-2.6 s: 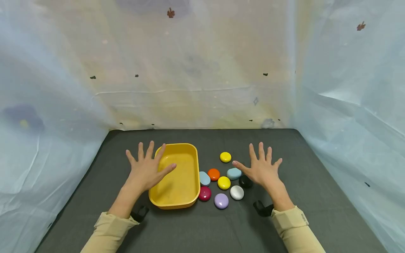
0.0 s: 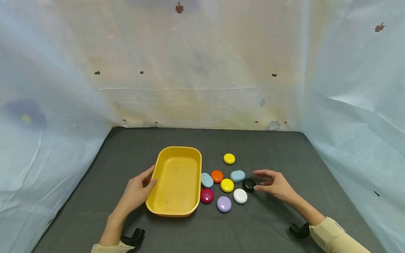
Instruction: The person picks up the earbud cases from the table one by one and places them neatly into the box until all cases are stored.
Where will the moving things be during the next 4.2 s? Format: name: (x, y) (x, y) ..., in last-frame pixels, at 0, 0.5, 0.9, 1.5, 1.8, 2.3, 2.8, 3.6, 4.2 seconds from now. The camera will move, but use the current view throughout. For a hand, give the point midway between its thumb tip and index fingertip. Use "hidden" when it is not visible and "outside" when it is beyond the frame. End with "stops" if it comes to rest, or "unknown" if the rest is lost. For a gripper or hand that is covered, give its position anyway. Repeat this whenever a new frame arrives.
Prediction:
right hand: (253, 181) (250, 184) (248, 186) (247, 187) (247, 187) (248, 187) (249, 186) (252, 190) (245, 187)

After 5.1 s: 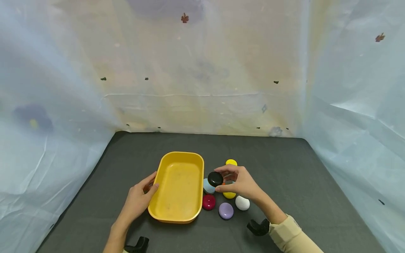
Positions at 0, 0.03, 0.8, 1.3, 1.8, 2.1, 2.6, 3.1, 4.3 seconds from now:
black round earbud case: (215, 179) (214, 179) (190, 189) (189, 196) (182, 200) stops
right hand: (213, 182) (212, 182) (187, 192) (186, 192) (195, 183) (207, 179) (219, 179) (235, 194) (240, 202)

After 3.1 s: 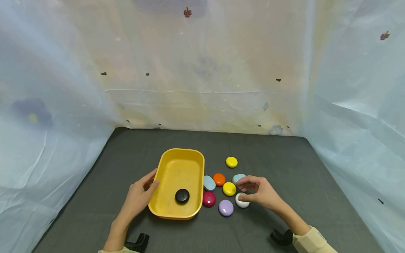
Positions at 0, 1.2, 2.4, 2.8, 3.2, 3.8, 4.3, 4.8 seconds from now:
right hand: (236, 192) (240, 199) (239, 202) (239, 202) (239, 203) (240, 202) (241, 200) (239, 198)

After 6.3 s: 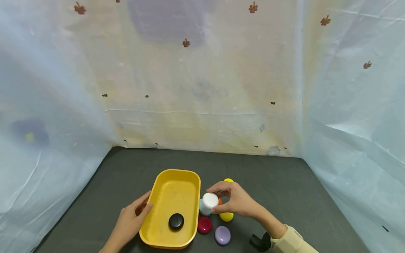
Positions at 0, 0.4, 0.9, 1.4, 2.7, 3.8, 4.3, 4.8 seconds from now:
white round earbud case: (210, 201) (195, 201) (189, 200) (189, 201) (187, 210) stops
right hand: (207, 203) (191, 204) (185, 203) (185, 203) (217, 219) (218, 235) (217, 239) (218, 239)

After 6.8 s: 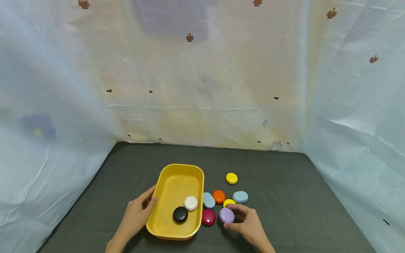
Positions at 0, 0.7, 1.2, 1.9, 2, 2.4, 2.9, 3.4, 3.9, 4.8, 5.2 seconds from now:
lavender round earbud case: (227, 216) (228, 207) (217, 199) (203, 187) (201, 186) (196, 185) (195, 185) (194, 186) (192, 182) stops
right hand: (222, 217) (224, 209) (213, 201) (198, 189) (197, 188) (192, 186) (191, 186) (190, 187) (193, 184) (204, 185) (208, 190)

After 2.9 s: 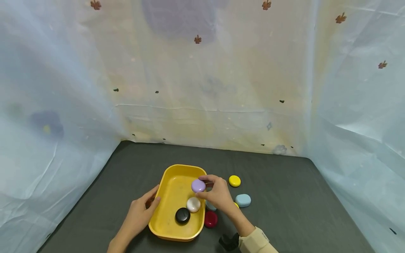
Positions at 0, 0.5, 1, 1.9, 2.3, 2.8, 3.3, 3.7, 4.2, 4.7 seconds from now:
right hand: (194, 187) (193, 188) (196, 185) (207, 187) (212, 192) (214, 204) (213, 211) (210, 212) (209, 214) (205, 221)

